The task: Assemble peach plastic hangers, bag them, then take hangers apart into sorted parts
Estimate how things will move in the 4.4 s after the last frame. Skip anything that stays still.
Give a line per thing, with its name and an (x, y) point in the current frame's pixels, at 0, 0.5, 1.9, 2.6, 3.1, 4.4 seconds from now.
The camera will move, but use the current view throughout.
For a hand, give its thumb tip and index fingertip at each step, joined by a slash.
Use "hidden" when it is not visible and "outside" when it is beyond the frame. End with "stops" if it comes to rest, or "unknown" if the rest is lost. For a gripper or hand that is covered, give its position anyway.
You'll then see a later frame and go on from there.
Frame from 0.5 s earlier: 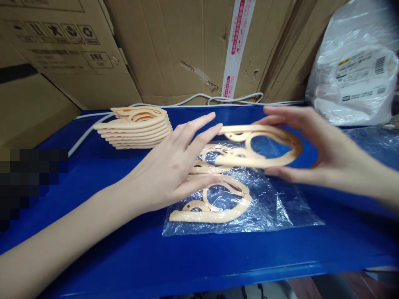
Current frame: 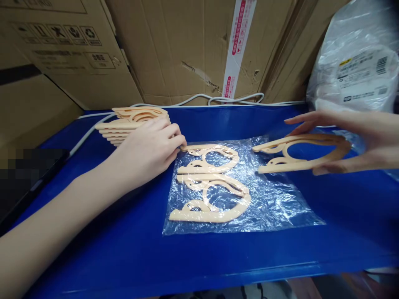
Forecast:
peach folding hanger: (268, 152) (276, 157) (230, 158) (212, 158) stops
left hand: (181, 145)/(181, 147) (182, 145)/(184, 148) (181, 145)/(183, 149) (180, 143)/(186, 147) (181, 142)/(183, 148) (169, 125)/(161, 110)

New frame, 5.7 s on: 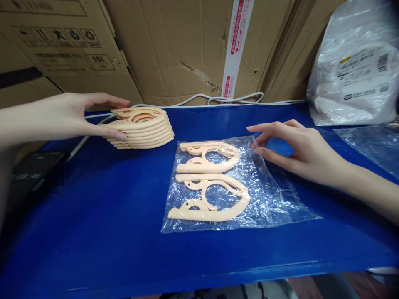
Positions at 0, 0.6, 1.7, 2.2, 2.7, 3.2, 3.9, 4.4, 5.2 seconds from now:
peach folding hanger: (135, 118) (159, 121) (304, 151) (272, 190) (250, 194) (222, 196) (211, 199) stops
left hand: (125, 130)/(125, 104) (151, 136)/(147, 94) (177, 163)/(170, 156) (168, 218)/(152, 221) (172, 217)/(151, 221) (168, 216)/(156, 223) (167, 214)/(158, 222) (165, 213)/(159, 222) (164, 206)/(156, 218)
right hand: (259, 150)/(245, 133) (274, 136)/(261, 124) (310, 170)/(281, 121) (290, 211)/(250, 156) (291, 205)/(251, 150) (268, 205)/(234, 150) (253, 206)/(228, 154) stops

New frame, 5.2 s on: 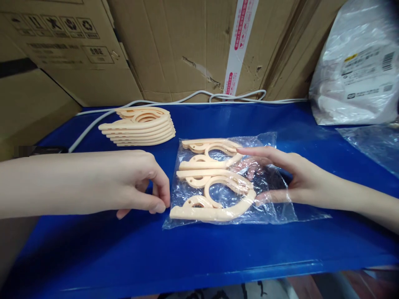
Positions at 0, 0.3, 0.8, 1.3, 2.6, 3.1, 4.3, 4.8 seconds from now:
left hand: (168, 204)/(159, 216) (168, 174)/(152, 189) (178, 163)/(166, 179) (177, 151)/(178, 152) (176, 147)/(175, 160) (176, 150)/(176, 157) (149, 119)/(146, 84) (135, 131)/(128, 85)
right hand: (257, 203)/(232, 152) (261, 177)/(243, 139) (261, 168)/(248, 129) (260, 173)/(246, 131) (260, 171)/(245, 134) (259, 166)/(248, 133) (265, 155)/(254, 130) (269, 149)/(257, 128)

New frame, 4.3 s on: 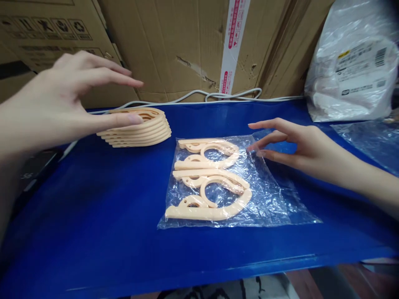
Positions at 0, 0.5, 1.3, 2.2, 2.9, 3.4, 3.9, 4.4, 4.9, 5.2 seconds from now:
peach folding hanger: (133, 119) (133, 119) (132, 120) (226, 168) (225, 169) (224, 170) (229, 172) (260, 149) (273, 155) (279, 159)
left hand: (142, 121)/(138, 85) (130, 132)/(122, 87) (135, 132)/(127, 94) (226, 194)/(229, 139) (226, 196)/(231, 141) (224, 196)/(229, 138) (237, 202)/(229, 141) (224, 214)/(231, 123) (221, 216)/(216, 140) (219, 214)/(217, 143)
right hand: (258, 153)/(248, 129) (263, 148)/(250, 126) (261, 149)/(250, 127) (261, 166)/(275, 152) (259, 166)/(272, 151) (259, 168)/(272, 153) (251, 210)/(248, 139) (276, 178)/(269, 108) unknown

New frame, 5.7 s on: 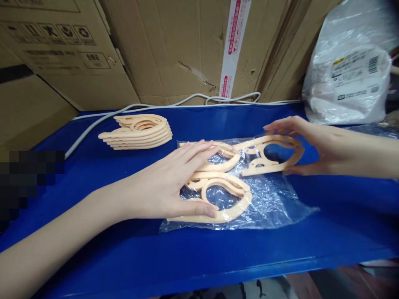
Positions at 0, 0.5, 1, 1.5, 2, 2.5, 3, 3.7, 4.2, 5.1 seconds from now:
peach folding hanger: (212, 156) (212, 156) (212, 156) (212, 156) (212, 156) (212, 156) (212, 156) (205, 146) (204, 146) (209, 110)
peach folding hanger: (211, 198) (211, 198) (211, 198) (211, 198) (211, 198) hidden hidden (213, 189) (212, 188) (204, 134)
peach folding hanger: (264, 155) (256, 167) (234, 171) (218, 171) (212, 172) (204, 168) (204, 168) (210, 165) (209, 165) (210, 118)
clear plastic bag: (232, 184) (232, 186) (232, 186) (232, 185) (232, 186) (239, 187) (223, 179) (217, 174) (216, 174) (212, 123)
left hand: (221, 217)/(221, 149) (222, 217)/(221, 149) (218, 198)/(222, 152) (218, 194)/(225, 156) (219, 194)/(221, 155) (261, 206)/(258, 175) (265, 198)/(271, 136) (254, 211)/(244, 207) (243, 199)/(247, 193) (228, 131)/(233, 130)
right hand: (281, 168)/(266, 136) (280, 181)/(263, 144) (271, 184)/(249, 141) (261, 176)/(245, 141) (253, 170)/(244, 138) (256, 150)/(249, 146) (224, 127)/(228, 132) (213, 132)/(214, 133) (213, 139)/(214, 143) (216, 105)/(216, 106)

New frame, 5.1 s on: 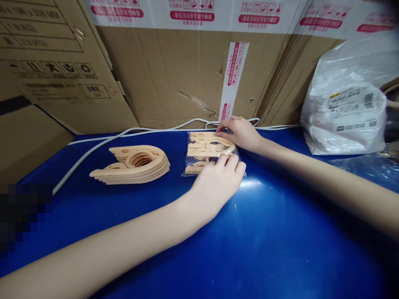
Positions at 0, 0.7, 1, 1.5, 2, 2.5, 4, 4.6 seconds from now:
peach folding hanger: (209, 141) (205, 132) (208, 133) (210, 137) stops
peach folding hanger: (204, 167) (200, 153) (201, 153) (209, 156) stops
peach folding hanger: (210, 149) (207, 138) (208, 138) (209, 141) stops
clear plastic bag: (212, 154) (209, 144) (211, 142) (215, 149) stops
clear plastic bag: (368, 172) (368, 172) (368, 172) (385, 190) (314, 211) (239, 232) (242, 230) (231, 229)
left hand: (229, 169)/(234, 166) (219, 155)/(225, 150) (216, 156)/(226, 147) (227, 198)/(224, 172) (245, 246)/(249, 215) (193, 210)/(201, 190) outside/(201, 196) (174, 291)/(192, 190)
right hand: (216, 134)/(217, 134) (216, 124)/(214, 121) (232, 130)/(229, 127) (351, 152)/(354, 162) unknown

